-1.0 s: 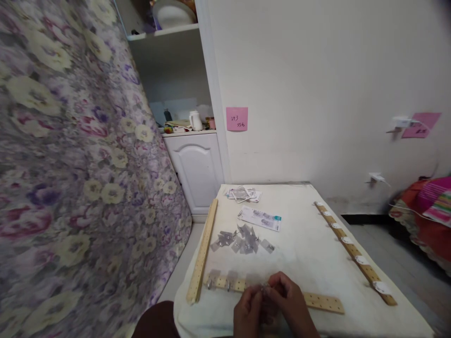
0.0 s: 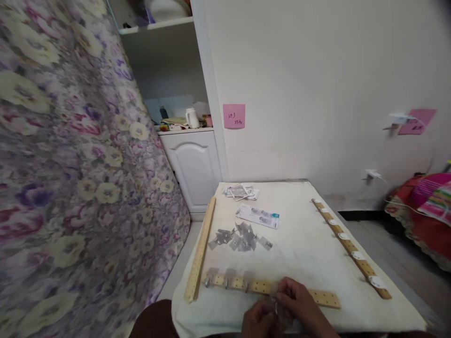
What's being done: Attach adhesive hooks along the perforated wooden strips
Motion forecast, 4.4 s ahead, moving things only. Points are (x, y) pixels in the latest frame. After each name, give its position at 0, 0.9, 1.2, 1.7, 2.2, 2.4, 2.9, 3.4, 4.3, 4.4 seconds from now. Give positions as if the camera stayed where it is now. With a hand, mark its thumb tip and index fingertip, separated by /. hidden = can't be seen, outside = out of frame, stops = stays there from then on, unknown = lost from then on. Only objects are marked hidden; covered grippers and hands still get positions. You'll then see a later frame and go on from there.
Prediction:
clear adhesive hook: (276, 299) (269, 288) stops
left hand: (276, 309)/(277, 315) (267, 289)/(266, 303) (266, 289)/(267, 302) (265, 289)/(267, 303) (266, 289)/(268, 303) (265, 289)/(268, 303) (265, 290)/(269, 304) (265, 291)/(269, 304) (263, 286)/(269, 303) (264, 286)/(269, 304)
right hand: (275, 295)/(281, 298) (273, 280)/(270, 280) (273, 280)/(270, 279) (273, 279)/(271, 280) (273, 278)/(271, 280) (273, 280)/(271, 280) (272, 281)/(270, 280) (270, 283)/(270, 280) (269, 274)/(271, 278) (270, 278)/(271, 277)

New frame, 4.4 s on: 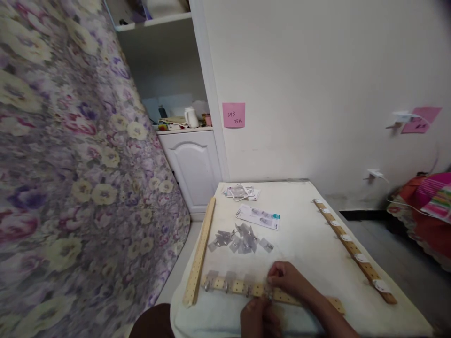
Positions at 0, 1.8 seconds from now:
clear adhesive hook: (270, 291) (255, 289)
left hand: (265, 290)/(270, 308) (215, 293)/(218, 289)
right hand: (270, 280)/(272, 280) (295, 308)/(288, 298)

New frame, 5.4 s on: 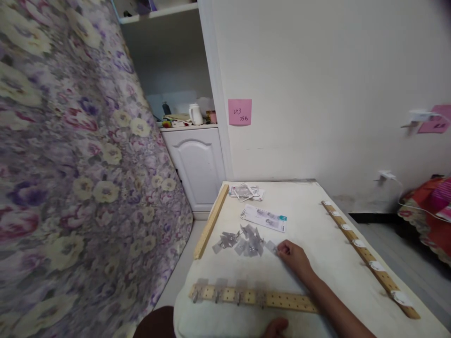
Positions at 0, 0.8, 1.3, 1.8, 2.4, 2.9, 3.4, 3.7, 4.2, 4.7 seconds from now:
clear adhesive hook: (273, 248) (287, 266) (290, 288) (292, 299) (300, 316) (295, 315) (286, 304) (285, 302) stops
right hand: (281, 253)/(280, 253) (294, 278)/(293, 280) (295, 306)/(297, 310) (298, 314)/(298, 320) (307, 305)/(306, 310) (297, 307)/(300, 311) (291, 293)/(290, 297) (290, 292)/(288, 294) (288, 291)/(288, 294) (286, 290)/(287, 293)

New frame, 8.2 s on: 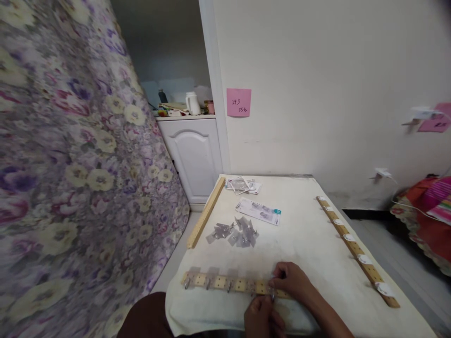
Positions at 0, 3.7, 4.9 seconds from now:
perforated wooden strip with clear hooks: (252, 285) (234, 294) (234, 290)
clear adhesive hook: (273, 290) (254, 292) (254, 292)
clear adhesive hook: hidden (276, 283) (284, 304)
left hand: (272, 289)/(275, 306) (259, 298)/(273, 300) (278, 304)/(278, 312)
right hand: (274, 284)/(277, 283) (287, 289)/(282, 291) (290, 293)/(294, 306)

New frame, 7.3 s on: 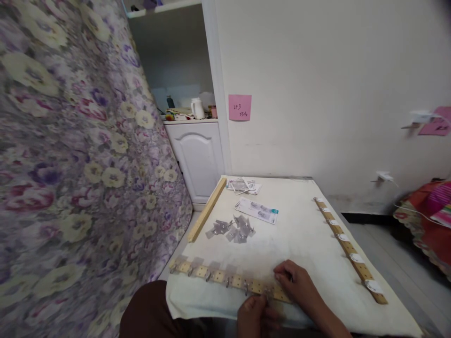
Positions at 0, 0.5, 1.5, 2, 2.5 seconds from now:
right hand: (279, 275)/(277, 276) (272, 286)/(269, 279) stops

